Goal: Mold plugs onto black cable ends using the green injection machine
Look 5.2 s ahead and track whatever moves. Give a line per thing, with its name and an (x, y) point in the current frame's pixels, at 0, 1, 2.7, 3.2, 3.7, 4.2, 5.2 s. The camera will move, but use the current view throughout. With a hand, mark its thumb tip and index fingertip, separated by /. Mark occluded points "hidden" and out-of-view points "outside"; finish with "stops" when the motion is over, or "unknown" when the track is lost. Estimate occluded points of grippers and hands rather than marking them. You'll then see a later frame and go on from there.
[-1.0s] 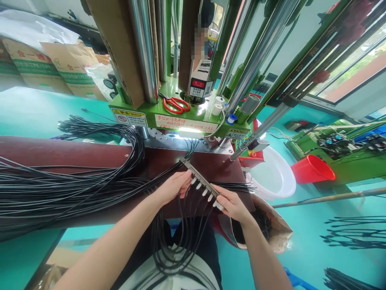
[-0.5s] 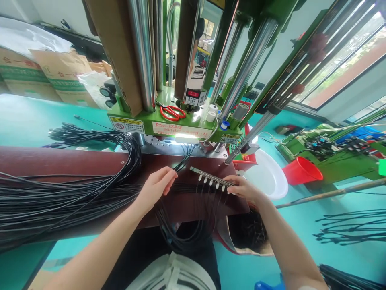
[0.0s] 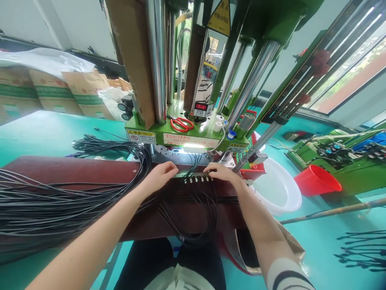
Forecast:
metal connector fixture bar: (194, 175) (196, 175) (195, 175) (195, 175) (197, 176) (197, 176) (204, 175)
bunch of black cables: (205, 217) (206, 214) (206, 213) (206, 209) (203, 206) stops
left hand: (179, 169)/(176, 173) (182, 164)/(179, 168) (181, 166)/(180, 168) (181, 166)/(179, 169) (181, 166)/(180, 169) (181, 166)/(180, 168) (199, 154)/(202, 155)

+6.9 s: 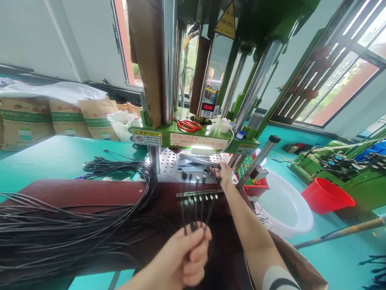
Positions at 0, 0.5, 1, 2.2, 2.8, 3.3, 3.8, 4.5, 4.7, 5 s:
metal connector fixture bar: (200, 162) (197, 182) stops
bunch of black cables: (214, 230) (214, 230) (207, 233) (204, 179) (203, 181) (200, 183) stops
bunch of black cables: (194, 227) (148, 194) (117, 172) hidden hidden hidden hidden hidden hidden hidden
right hand: (220, 161)/(220, 164) (220, 185)/(219, 181) (223, 193)/(215, 190) unknown

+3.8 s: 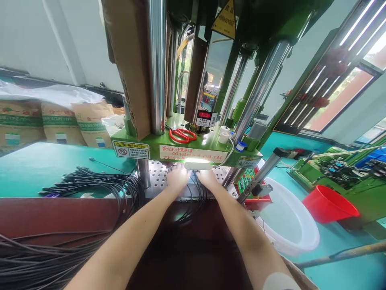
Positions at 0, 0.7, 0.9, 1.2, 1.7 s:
left hand: (187, 170)/(184, 167) (192, 168)/(190, 166) stops

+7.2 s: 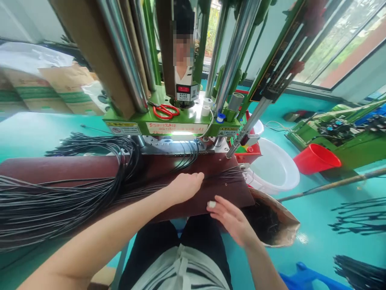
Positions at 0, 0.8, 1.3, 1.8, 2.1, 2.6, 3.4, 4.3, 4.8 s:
bunch of black cables: (202, 180) (195, 204) (201, 205) (200, 201) (198, 198) (200, 200) (205, 204) (195, 201) (128, 206)
left hand: (199, 182)/(199, 184) (197, 198)/(200, 204) (207, 186)/(205, 191) (206, 186)/(205, 187) (203, 182)/(203, 185) (205, 184)/(204, 185) (210, 186)/(216, 191) (205, 187)/(204, 181) unknown
right hand: (227, 210)/(218, 196) (196, 165)/(187, 159) (197, 166)/(185, 160) (201, 167)/(196, 165) (207, 168)/(207, 168) (209, 171)/(203, 162) (210, 170)/(208, 168) (214, 168)/(218, 172) (246, 167)/(250, 172)

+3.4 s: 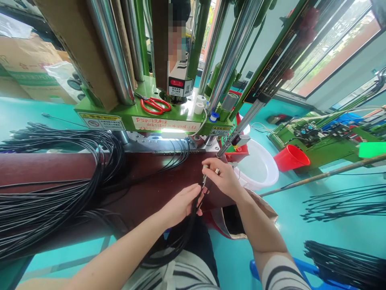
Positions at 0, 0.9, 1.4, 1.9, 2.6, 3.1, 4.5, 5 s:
metal connector fixture bar: (181, 151) (181, 151) (181, 151) (181, 151) (181, 151) (181, 151) (206, 167) (206, 168)
bunch of black cables: (195, 205) (186, 202) (107, 211) (181, 197) (211, 201) (199, 200) (193, 199) (192, 200)
left hand: (202, 187)/(207, 192) (198, 188)/(196, 182) unknown
right hand: (203, 171)/(200, 168) (206, 168)/(210, 172) (236, 167)/(240, 171) (218, 187)/(223, 189) (212, 166)/(199, 162) (195, 172)/(183, 167) (213, 181)/(205, 180) (214, 180)/(209, 173)

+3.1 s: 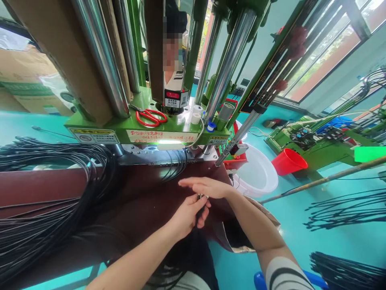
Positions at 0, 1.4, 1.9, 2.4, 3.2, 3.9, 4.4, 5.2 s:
metal connector fixture bar: (179, 162) (205, 179) (205, 180) (202, 182) (202, 182) (201, 183) (199, 184) (202, 183)
bunch of black cables: (198, 216) (192, 214) (190, 216) (189, 217) (187, 222) (187, 222) (187, 224) (190, 225)
left hand: (207, 194)/(207, 203) (209, 201)/(202, 207) (207, 197)/(201, 200) (204, 195)/(199, 197) (197, 186)/(195, 192) (197, 187)/(191, 193) (198, 187)/(189, 192) (187, 178)/(185, 185)
right hand: (192, 185)/(180, 180) (212, 194)/(204, 192) (214, 193)/(207, 184) (210, 195)/(204, 186) stops

